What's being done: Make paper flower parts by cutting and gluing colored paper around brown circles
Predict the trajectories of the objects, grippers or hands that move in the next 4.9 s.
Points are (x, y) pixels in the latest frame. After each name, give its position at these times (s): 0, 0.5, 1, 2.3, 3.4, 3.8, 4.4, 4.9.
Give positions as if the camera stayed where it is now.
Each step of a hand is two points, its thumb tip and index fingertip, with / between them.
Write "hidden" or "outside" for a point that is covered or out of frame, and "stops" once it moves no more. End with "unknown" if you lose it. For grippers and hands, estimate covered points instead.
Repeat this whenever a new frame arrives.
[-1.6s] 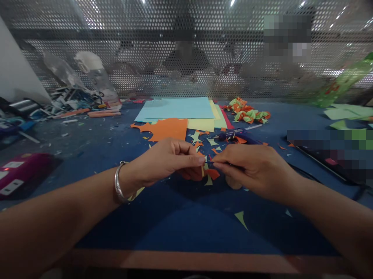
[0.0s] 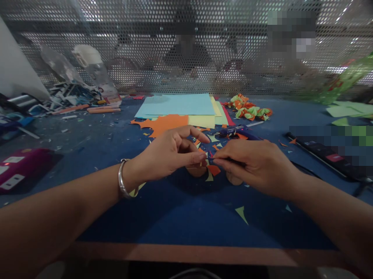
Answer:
thin blue paintbrush: (212, 160) (211, 163) (211, 163) (211, 162) (259, 143) (261, 115) (251, 116) (246, 120)
small rolled yellow paper strip: (206, 162) (207, 164) (207, 164) (205, 163) (196, 143) stops
left hand: (209, 157)/(208, 144) (208, 164)/(199, 157) (209, 164)/(200, 158) (201, 168)/(201, 152) (197, 146)/(194, 141) (198, 146)/(195, 144) (195, 144)/(194, 139) (196, 144)/(196, 139)
right hand: (218, 162)/(219, 170) (216, 165)/(221, 174) (216, 164)/(220, 172) (217, 162)/(218, 168) (233, 139)/(231, 142) (256, 115)/(259, 115) (244, 123)/(249, 127) (233, 138)/(235, 138)

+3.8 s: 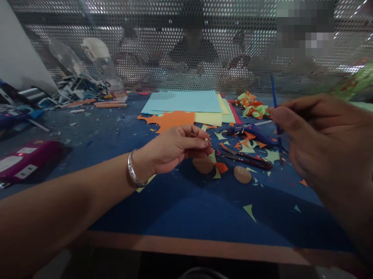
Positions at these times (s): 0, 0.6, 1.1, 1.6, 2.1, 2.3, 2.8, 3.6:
thin blue paintbrush: (276, 113) (265, 114) (257, 118) (294, 128) (292, 132) (292, 133) (294, 135) (286, 160)
left hand: (208, 143)/(205, 141) (205, 141)/(204, 136) (205, 141)/(206, 136) (209, 144)/(210, 140) (214, 146)/(213, 141) (216, 148)/(214, 142) (212, 145)/(212, 141) (211, 146)/(208, 139)
right hand: (271, 112)/(273, 113) (257, 121)/(263, 126) (244, 136)/(245, 136) (256, 136)/(256, 137) (247, 142)/(245, 141) (247, 142)/(244, 142) (247, 143)/(243, 142) (240, 153)/(233, 153)

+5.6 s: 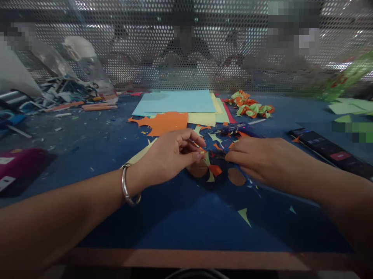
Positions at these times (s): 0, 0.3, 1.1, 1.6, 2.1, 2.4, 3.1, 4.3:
thin blue paintbrush: (244, 172) (234, 168) hidden hidden (241, 170) (241, 170) hidden hidden
small rolled yellow paper strip: (202, 153) (201, 156) (199, 165) (198, 171) (198, 171) (198, 171) hidden hidden
orange paper flower piece: (215, 170) (215, 170) (214, 171) (217, 165) (214, 157) (212, 158) (212, 158) (218, 162)
left hand: (206, 155)/(204, 148) (203, 158)/(205, 152) (202, 150)/(204, 151) (206, 156)/(207, 157) (221, 163)/(214, 147) (215, 157)/(210, 143) (218, 164)/(213, 147) (222, 173)/(214, 160)
right hand: (239, 162)/(232, 166) (232, 158)/(227, 162) (220, 170)/(224, 176) (225, 171)/(226, 173) (223, 162)/(222, 167) (223, 153)/(220, 158) (214, 160)/(218, 163) (222, 163)/(221, 167)

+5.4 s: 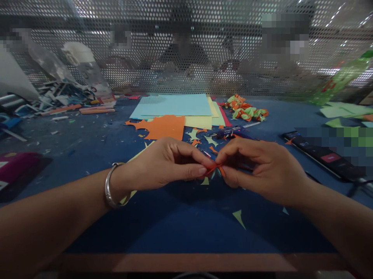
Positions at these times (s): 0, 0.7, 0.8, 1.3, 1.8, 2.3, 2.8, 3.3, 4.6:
orange paper flower piece: (215, 167) (209, 169) (208, 173) (208, 174) (213, 166) (213, 168) (212, 169) (214, 166) (206, 165)
left hand: (209, 173)/(215, 170) (209, 169)/(203, 166) (209, 174)/(203, 170) (210, 157)/(204, 163) (212, 170)/(206, 151) (213, 173)/(207, 152) (203, 172)/(203, 152) (206, 173)/(208, 172) (197, 171)/(202, 171)
right hand: (221, 168)/(219, 169) (217, 172)/(209, 171) (217, 176)/(202, 169) (216, 180)/(211, 179) (218, 173)/(214, 168) (217, 173)/(214, 171) (216, 174)/(213, 170) (218, 171)/(216, 170) (214, 170)/(211, 172)

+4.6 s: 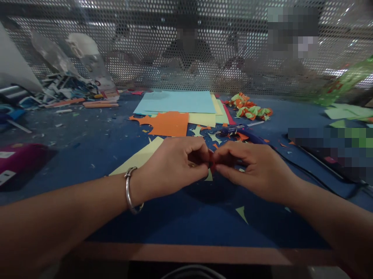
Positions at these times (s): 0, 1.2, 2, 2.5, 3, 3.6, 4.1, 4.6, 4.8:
orange paper flower piece: (212, 160) (213, 158) (212, 165) (212, 163) (193, 136) (195, 139) (197, 142) stops
dark blue hot glue gun: (240, 133) (240, 133) (240, 133) (240, 133) (240, 130) (232, 126) (227, 125) (226, 123) (226, 121)
left hand: (202, 166)/(207, 167) (205, 165)/(206, 166) (198, 170)/(202, 172) (197, 167)/(201, 170) (186, 143)/(186, 144) (187, 145)/(187, 146) (189, 149)/(188, 151) stops
right hand: (219, 166)/(216, 168) (222, 161)/(214, 167) (218, 162)/(216, 177) (220, 161)/(216, 171) (237, 137)/(246, 132) (238, 133)/(246, 126) (236, 136)/(244, 131) (237, 133)/(244, 133) (237, 132)/(245, 134)

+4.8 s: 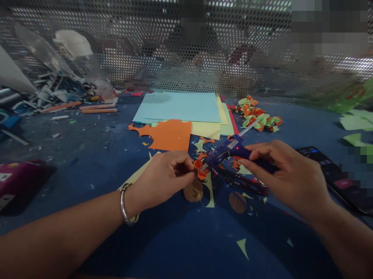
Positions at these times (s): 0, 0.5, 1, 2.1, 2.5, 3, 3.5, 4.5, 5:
orange paper flower piece: (200, 167) (200, 167) (200, 168) (185, 143) (184, 144) (195, 156) (196, 156) (197, 157) (197, 159)
dark blue hot glue gun: (233, 150) (234, 150) (234, 149) (241, 146) (251, 143) (244, 149) stops
left hand: (192, 174)/(190, 176) (192, 173)/(190, 175) (191, 174)/(189, 176) (184, 147)/(177, 147) (183, 151)/(176, 152) (187, 159)/(186, 161) (189, 159)/(187, 161) (188, 161)/(190, 162) (189, 162)/(191, 163)
right hand: (244, 158)/(252, 162) (246, 158)/(254, 163) (246, 158)/(253, 164) (247, 154)/(259, 157) (255, 148)/(266, 150) (243, 154)/(249, 153) (201, 200)/(202, 197) (205, 192)/(202, 193) (205, 191)/(204, 195)

